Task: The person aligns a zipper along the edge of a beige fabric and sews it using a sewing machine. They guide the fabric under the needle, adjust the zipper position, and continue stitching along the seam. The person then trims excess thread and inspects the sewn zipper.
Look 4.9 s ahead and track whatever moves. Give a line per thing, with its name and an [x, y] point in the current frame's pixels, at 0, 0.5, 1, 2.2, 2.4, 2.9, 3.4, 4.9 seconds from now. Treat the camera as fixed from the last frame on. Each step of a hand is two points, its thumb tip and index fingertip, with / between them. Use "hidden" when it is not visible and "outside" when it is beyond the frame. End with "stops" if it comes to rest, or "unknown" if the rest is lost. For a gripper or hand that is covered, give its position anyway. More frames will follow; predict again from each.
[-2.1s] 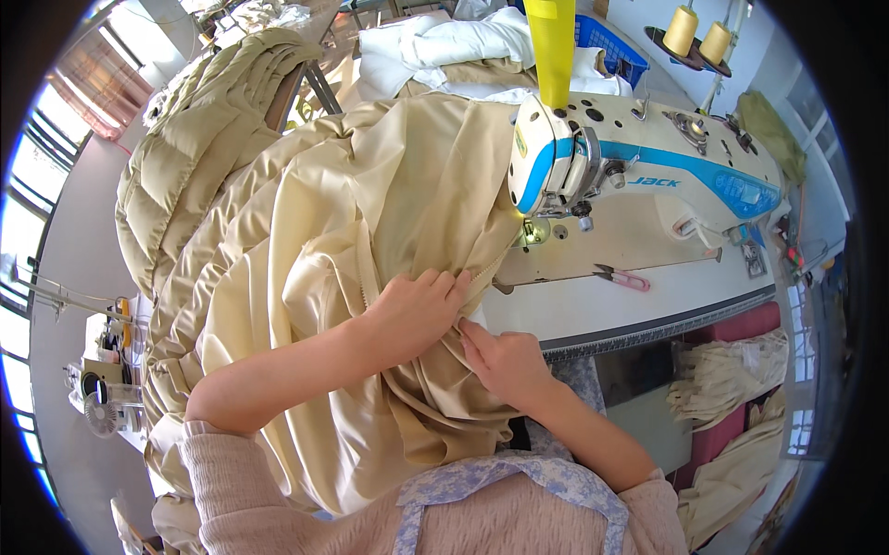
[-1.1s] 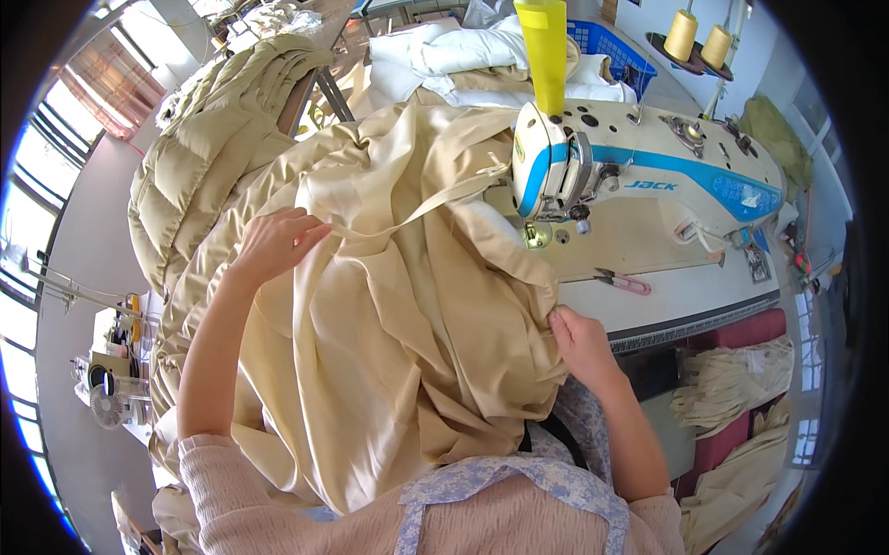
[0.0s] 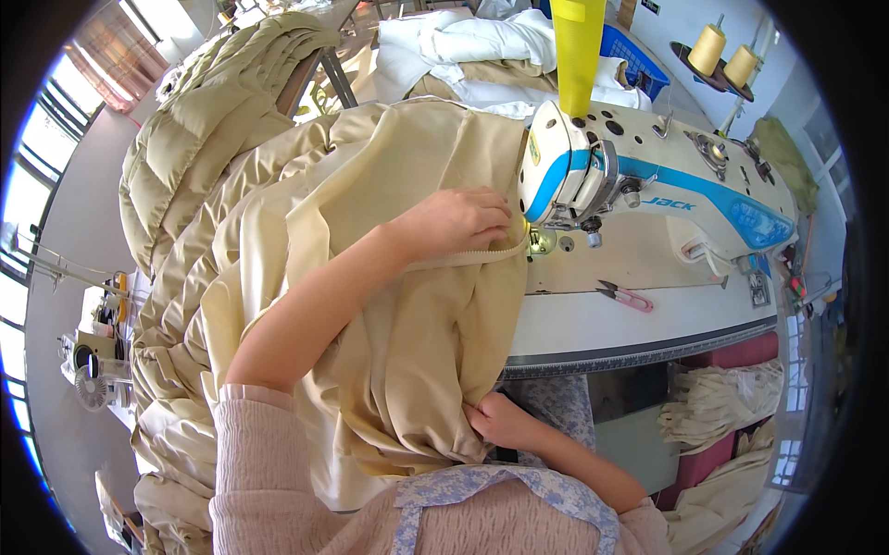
beige fabric garment: [382, 284] [389, 273] [387, 267] [397, 267] [394, 268] [398, 268] [395, 278] [406, 273]
beige zipper: [451, 259] [481, 283] [485, 295] [502, 293] [503, 298] [503, 297] [506, 289] [524, 265]
left hand: [488, 239]/[499, 221] [500, 265]/[512, 247] [513, 277]/[519, 238] [525, 253]/[514, 219] [528, 256]/[514, 225] [529, 255]/[518, 221] [526, 251]/[521, 213] [455, 304]/[505, 269]
right hand: [451, 406]/[451, 411] [519, 353]/[514, 325] [496, 375]/[484, 359] [539, 361]/[529, 347] [539, 364]/[530, 350] [541, 361]/[530, 349] [541, 358]/[528, 345] [526, 380]/[514, 365]

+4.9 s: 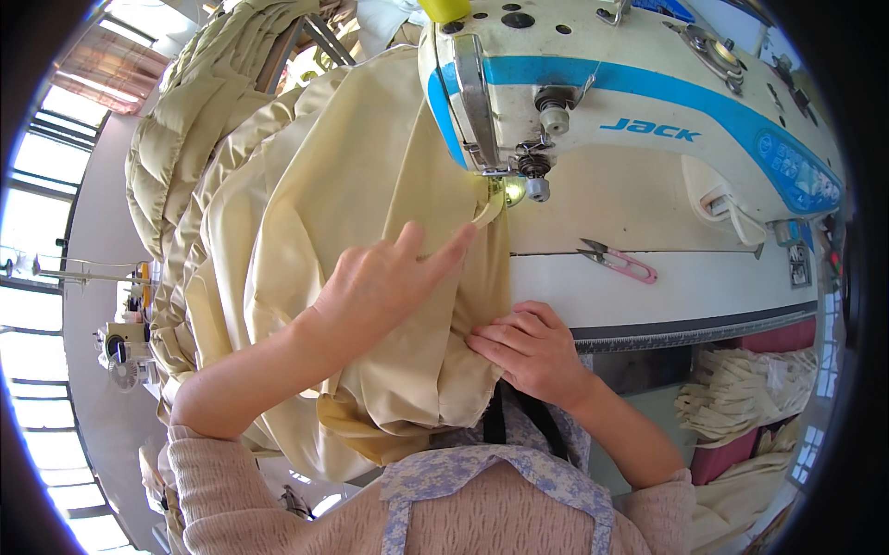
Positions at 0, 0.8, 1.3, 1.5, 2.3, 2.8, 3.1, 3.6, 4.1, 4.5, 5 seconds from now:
beige fabric garment: [340, 243] [335, 260] [334, 253] [335, 252] [341, 242] [335, 251] [330, 247] [342, 245] [343, 242] [338, 234] [342, 231]
beige zipper: [479, 222] [473, 249] [466, 243] [481, 264] [489, 258] [467, 236] [472, 217] [495, 240] [498, 240] [499, 230] [497, 216]
left hand: [398, 272]/[452, 229] [447, 269]/[461, 249] [445, 276]/[455, 252] [473, 352]/[469, 293] [470, 316]/[475, 293] [444, 263]/[447, 248] [449, 235]/[465, 213] [469, 286]/[488, 276] [475, 290]/[498, 275] [483, 283]/[501, 267] [475, 245]/[495, 228]
right hand: [492, 356]/[474, 340] [487, 360]/[462, 337] [479, 332]/[461, 315] [472, 355]/[459, 337] [456, 391]/[448, 376] [524, 307]/[514, 259] [484, 330]/[466, 288] [496, 341]/[483, 322] [496, 344]/[491, 329] [501, 335]/[493, 321] [489, 332]/[480, 320]

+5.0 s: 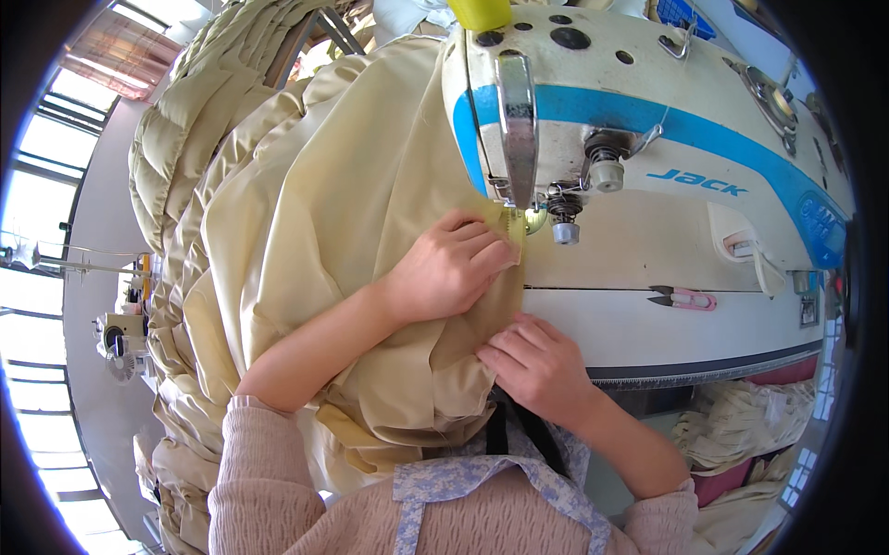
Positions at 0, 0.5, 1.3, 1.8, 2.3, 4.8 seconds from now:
beige fabric garment: [347, 250] [353, 264] [346, 261] [347, 259] [343, 278] [251, 213]
beige zipper: [514, 243] [518, 300] [512, 285] [499, 257] [449, 315] [490, 409]
left hand: [488, 272]/[511, 256] [483, 356]/[503, 328] [494, 347]/[498, 336] [504, 299]/[507, 287] [451, 318]/[468, 295] [121, 165]/[103, 152]
right hand: [496, 363]/[488, 350] [496, 392]/[490, 380] [498, 391]/[493, 375] [509, 342]/[504, 329] [481, 388]/[458, 367] [440, 428]/[427, 418]

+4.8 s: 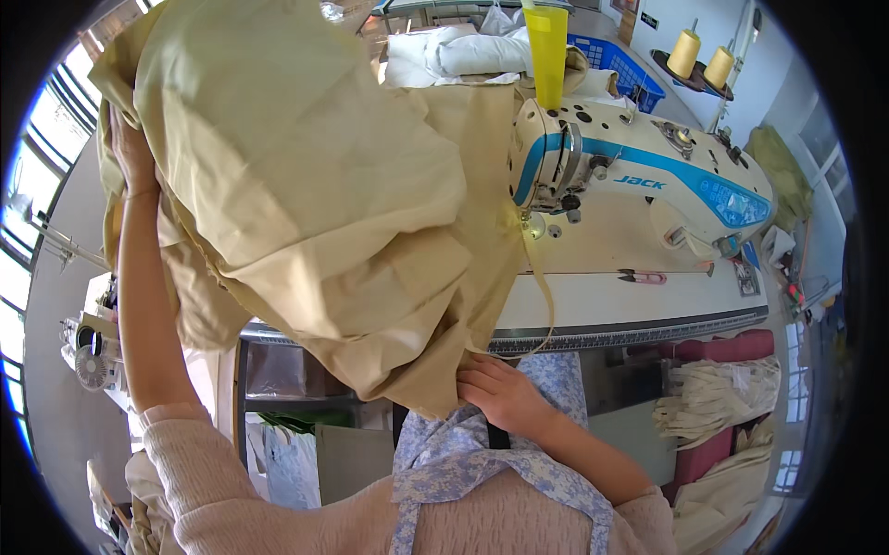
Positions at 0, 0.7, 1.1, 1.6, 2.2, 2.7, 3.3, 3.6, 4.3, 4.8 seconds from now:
beige fabric garment: [326, 201] [377, 237] [383, 242] [391, 240] [384, 234] stops
beige zipper: [547, 298] [547, 298] [554, 301] [499, 301] [476, 285] [472, 284] [467, 288] [465, 286] stops
left hand: [166, 138]/[152, 119] [459, 287]/[461, 259] [461, 299]/[477, 267] [497, 282]/[504, 264] [480, 274]/[483, 252] [478, 275]/[483, 254] [476, 276]/[480, 254] [474, 276]/[478, 258] stops
right hand: [473, 399]/[464, 389] [521, 408]/[519, 403] [553, 334]/[572, 318] [536, 292]/[545, 277] [536, 248]/[546, 243] [542, 258]/[551, 257] [532, 270]/[539, 264] [516, 254]/[524, 250] [515, 248]/[524, 247] [560, 244]/[568, 241]

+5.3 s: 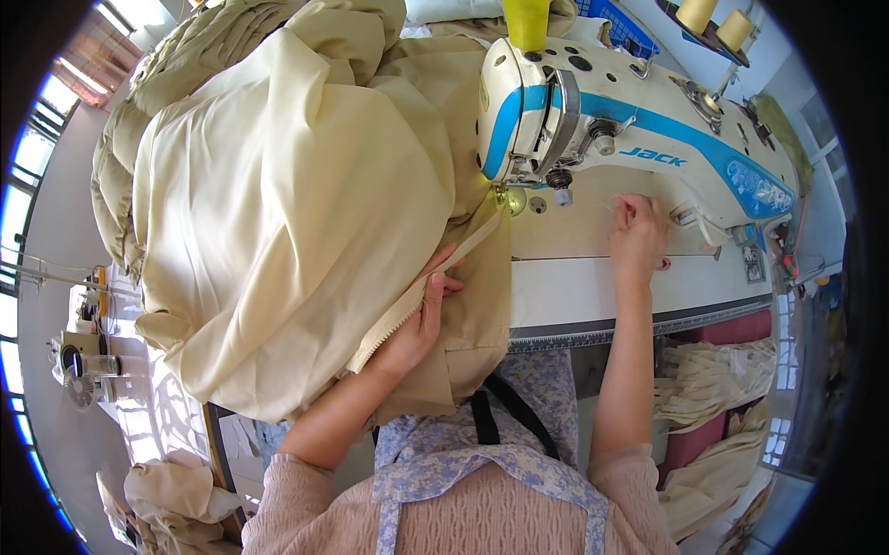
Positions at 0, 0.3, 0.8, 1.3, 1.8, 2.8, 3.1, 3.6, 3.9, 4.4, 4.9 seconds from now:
beige fabric garment: [322, 225] [322, 226] [319, 232] [311, 242] [314, 247] [305, 259] [298, 263] [295, 271] [299, 270] [317, 263] [320, 245]
beige zipper: [417, 289] [417, 289] [420, 294] [429, 302] [438, 294] [440, 323] [445, 317] [436, 357] [484, 322] [489, 334] [486, 321]
right hand: [610, 203]/[614, 192] [512, 232]/[516, 221] [566, 216]/[567, 210] [432, 320]/[447, 308] [499, 295]/[502, 287] [448, 324]/[459, 316] [652, 279]/[651, 272] [434, 384]/[439, 363] [508, 343]/[517, 339] [537, 338]/[545, 294] [521, 340]/[519, 306]

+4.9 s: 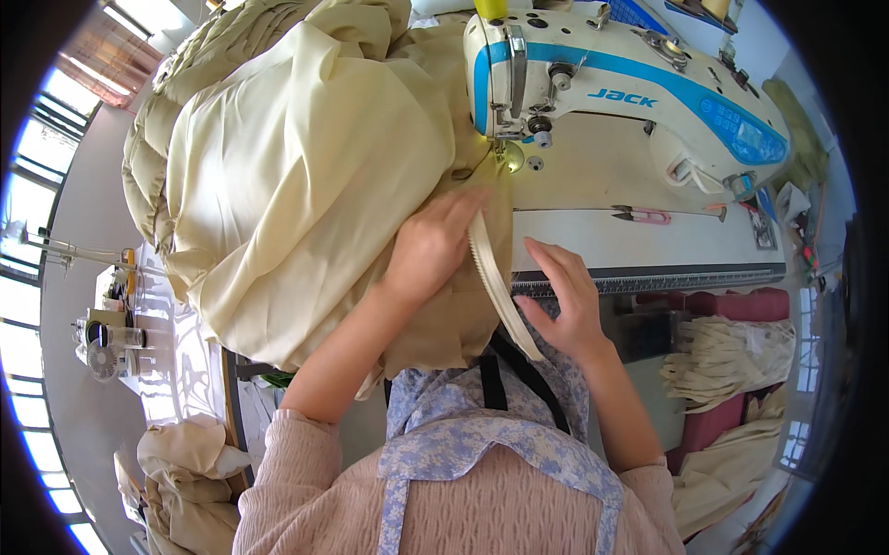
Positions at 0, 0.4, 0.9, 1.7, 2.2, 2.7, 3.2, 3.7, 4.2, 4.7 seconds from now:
beige fabric garment: [336, 194] [347, 189] [355, 177] [356, 176] [352, 178] [358, 180] [353, 186] [354, 176] [357, 174] [370, 178]
beige zipper: [486, 264] [481, 235] [453, 225] [451, 223] [504, 241] [502, 245] [511, 243] [512, 230] [503, 235] [501, 247]
left hand: [471, 219]/[485, 186] [472, 191]/[484, 173] [461, 189]/[466, 193] [458, 188]/[466, 190] [502, 229]/[503, 213] [502, 246]/[497, 233] [507, 244]/[503, 228] [500, 207]/[498, 191] [482, 254]/[499, 230] [478, 257]/[494, 240]
right hand: [523, 287]/[516, 247] [500, 297]/[483, 271] [510, 197]/[522, 181] [554, 276]/[562, 217] [505, 317]/[492, 302] [507, 319]/[494, 306] [509, 313]/[504, 302] [509, 268]/[506, 255] [512, 312]/[497, 296] [511, 315]/[505, 303]

